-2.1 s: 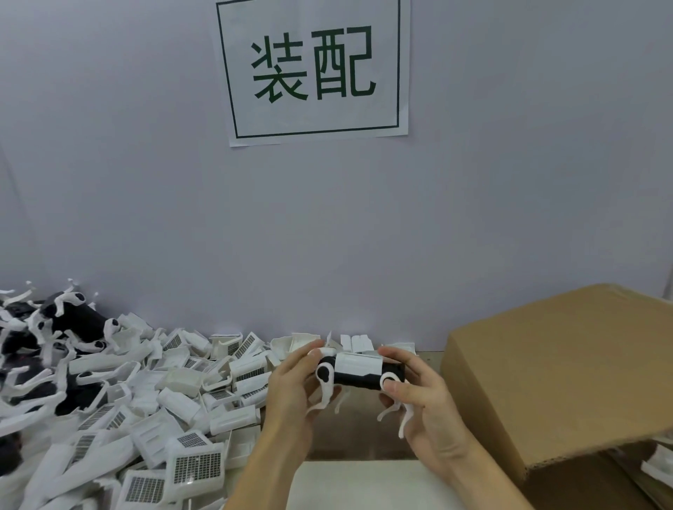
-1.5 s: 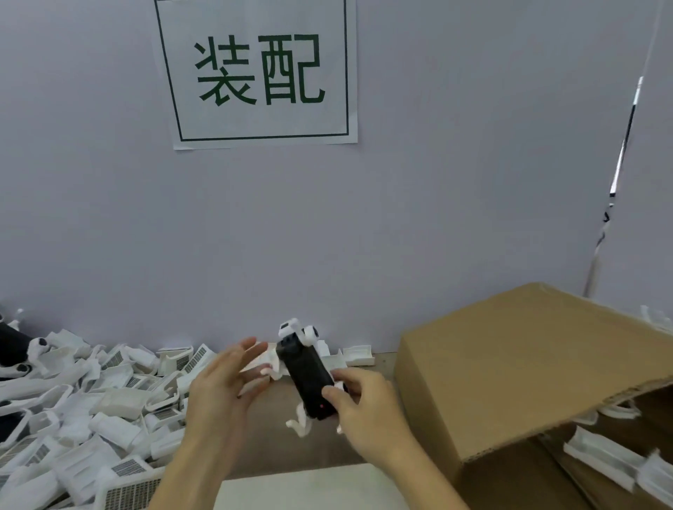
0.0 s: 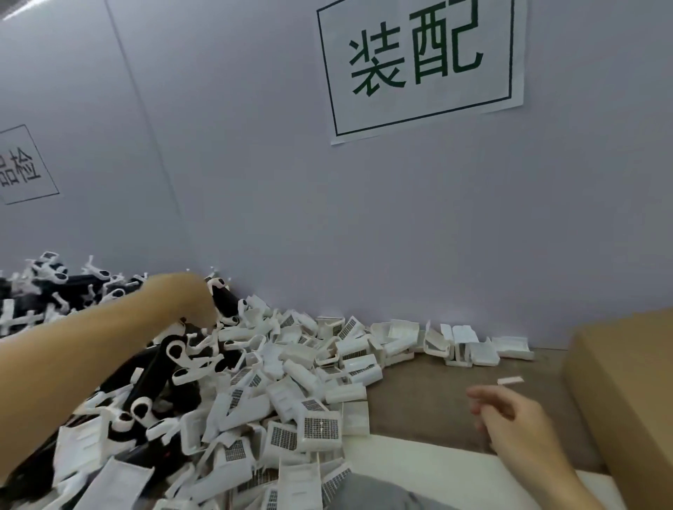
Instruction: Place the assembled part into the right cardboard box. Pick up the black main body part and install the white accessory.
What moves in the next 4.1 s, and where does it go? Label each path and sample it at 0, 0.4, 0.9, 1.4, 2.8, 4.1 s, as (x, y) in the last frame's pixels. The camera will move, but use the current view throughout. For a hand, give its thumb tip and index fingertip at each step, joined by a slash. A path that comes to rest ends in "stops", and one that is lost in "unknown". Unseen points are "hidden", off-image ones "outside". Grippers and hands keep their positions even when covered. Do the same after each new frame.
black robot dog body with white legs: hidden hidden (447, 344) (454, 375) (490, 386) (420, 358)
left hand: (210, 316)/(193, 313) (204, 310)/(205, 311) (430, 331)/(413, 307) (400, 343)/(421, 348) (476, 398)/(500, 390) (412, 344)/(450, 360)
right hand: (483, 411)/(463, 400) (487, 417)/(463, 402) (512, 375)/(471, 388) (492, 367)/(452, 380) (461, 374)/(496, 348) (444, 382)/(435, 389)

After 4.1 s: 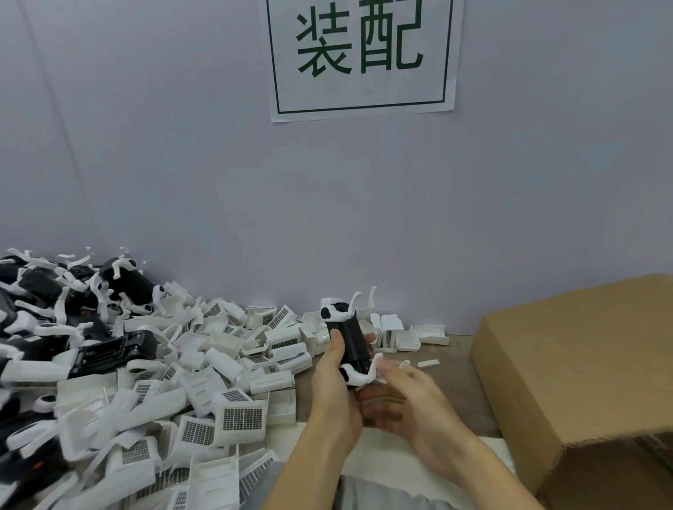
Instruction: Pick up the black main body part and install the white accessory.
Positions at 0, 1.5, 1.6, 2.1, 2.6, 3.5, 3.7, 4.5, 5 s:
black robot dog body with white legs: (350, 342) (376, 349) (377, 348) (375, 351) (373, 349) (348, 368) (354, 368) (346, 368) (367, 361)
left hand: (344, 327)/(378, 343) (358, 343)/(384, 349) (357, 343)/(383, 350) (354, 346)/(379, 351) (353, 342)/(376, 344) (361, 340)/(362, 365) (364, 342)/(360, 360) (358, 342)/(358, 361) (377, 342)/(363, 344)
right hand: (372, 363)/(363, 371) (384, 384)/(372, 363) (383, 381)/(373, 364) (382, 384)/(372, 360) (381, 376)/(372, 360) (388, 331)/(404, 316) (381, 321)/(389, 304) (405, 344)/(409, 319) (396, 349)/(405, 320)

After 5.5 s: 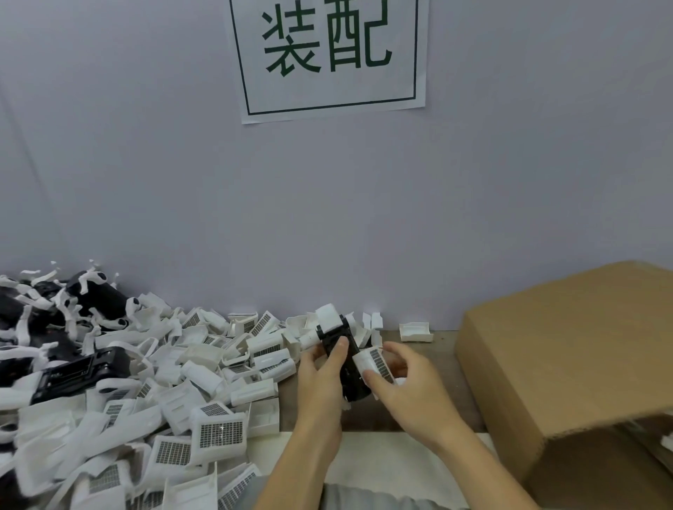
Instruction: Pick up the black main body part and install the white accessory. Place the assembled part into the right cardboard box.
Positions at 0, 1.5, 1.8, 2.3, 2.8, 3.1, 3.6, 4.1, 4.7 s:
black robot dog body with white legs: (345, 358) (368, 364) (382, 355) (366, 358) (358, 357) (370, 341) (374, 360) (362, 356) (375, 346)
white cover with grid panel: (375, 368) (368, 363) (381, 352) (365, 355) (359, 351) (370, 336) (380, 343) (366, 345) (382, 333)
left hand: (347, 339)/(342, 336) (360, 344)/(375, 344) (371, 351)/(389, 352) (356, 339)/(377, 344) (361, 340)/(361, 355) (331, 328)/(359, 350) (321, 321)/(344, 321) (327, 334)/(333, 329) (313, 350)/(324, 341)
right hand: (362, 367)/(373, 345) (373, 344)/(363, 352) (383, 340)/(373, 339) (366, 348)/(362, 338) (365, 343)/(371, 336) (364, 350)/(362, 331) (387, 357)/(372, 360) (380, 345)/(364, 338) (386, 367)/(401, 369)

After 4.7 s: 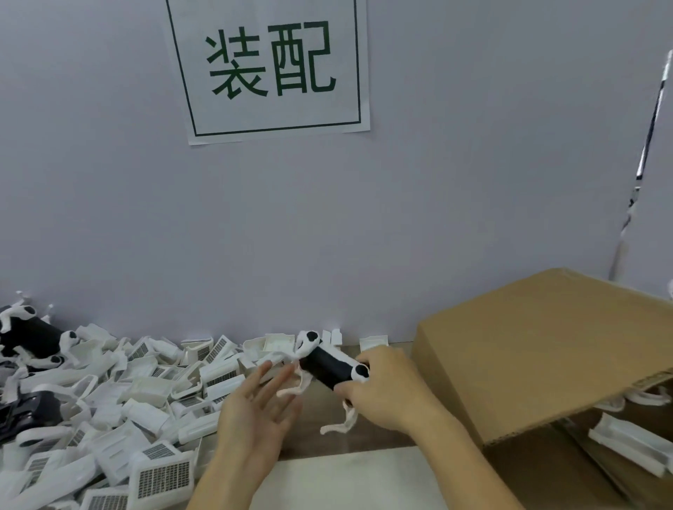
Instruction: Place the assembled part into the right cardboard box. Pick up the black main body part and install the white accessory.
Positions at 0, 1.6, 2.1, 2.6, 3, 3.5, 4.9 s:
black robot dog body with white legs: (19, 419) (7, 419) (115, 290) (321, 416) (352, 373) (313, 378) (329, 369)
left hand: (269, 375)/(281, 364) outside/(51, 376) (148, 296)/(156, 280) (353, 408)/(342, 380) (355, 357)/(348, 394) (310, 359)/(327, 360) (321, 366)/(334, 359)
right hand: (343, 387)/(357, 388) (341, 417)/(325, 413) (340, 408)/(327, 403) (329, 382)/(316, 403) (377, 346)/(377, 355) (313, 411)/(326, 369) (358, 360)/(364, 342)

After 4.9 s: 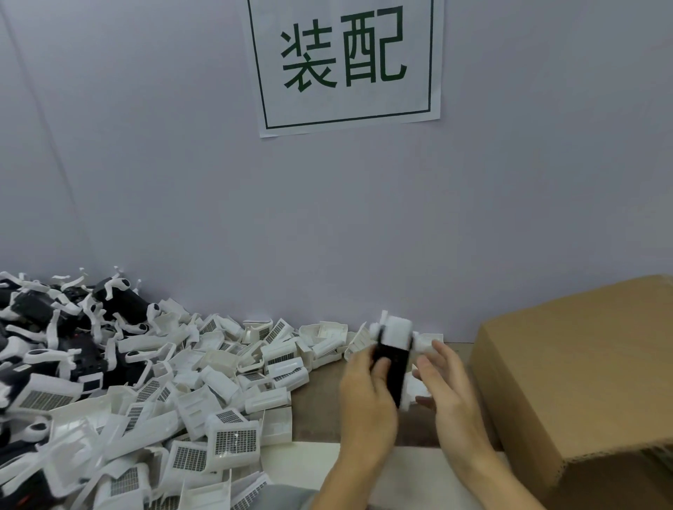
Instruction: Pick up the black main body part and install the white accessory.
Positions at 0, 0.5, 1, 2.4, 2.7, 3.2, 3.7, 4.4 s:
black robot dog body with white legs: (392, 360) (357, 366) (375, 367) (376, 363) (336, 374) (352, 373) (375, 374) (387, 374)
white cover with grid panel: (417, 389) (417, 389) (417, 389) (417, 389) (409, 383) (424, 381) (424, 363) (404, 369)
left hand: (377, 357)/(391, 352) (364, 345)/(377, 353) (365, 354)/(376, 353) (368, 347)/(374, 343) (319, 357)/(330, 355) (356, 353)/(370, 358) (396, 355)/(392, 369) (390, 355)/(398, 350)
right hand: (417, 355)/(422, 337) (384, 381)/(385, 385) (386, 394)/(377, 400) (387, 387)/(381, 405) (412, 387)/(399, 375) (411, 388)/(410, 394) (437, 370)/(431, 352) (387, 375)/(398, 341)

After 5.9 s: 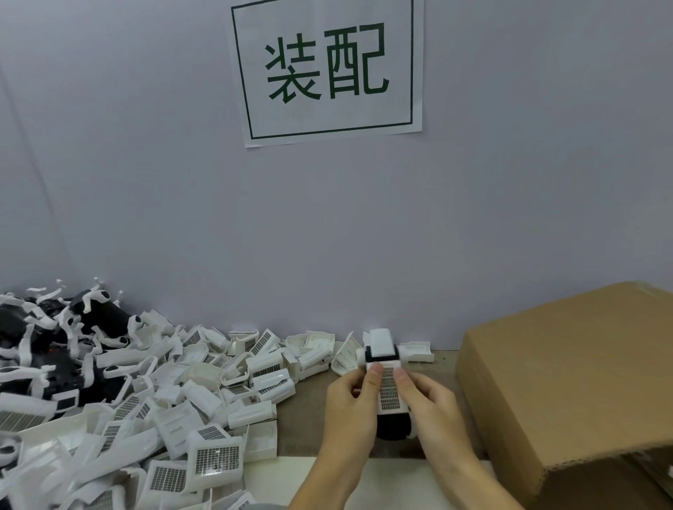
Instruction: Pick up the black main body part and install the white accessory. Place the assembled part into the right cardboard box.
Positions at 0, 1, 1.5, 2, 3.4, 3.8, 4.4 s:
black robot dog body with white legs: (388, 387) (364, 366) (390, 371) (380, 376) outside hidden hidden
white cover with grid panel: (388, 387) (366, 359) (399, 358) (383, 367) hidden hidden hidden
left hand: (376, 361)/(394, 371) (376, 365)/(376, 360) (337, 342)/(342, 343) (333, 343)/(345, 348) (331, 393)/(349, 402) (332, 364)/(339, 369) (89, 374)/(91, 350)
right hand: (391, 369)/(379, 375) (382, 375)/(384, 360) (417, 361)/(392, 378) (400, 374)/(391, 371) (647, 249)/(624, 229) (381, 382)/(368, 369) (384, 410)/(365, 398)

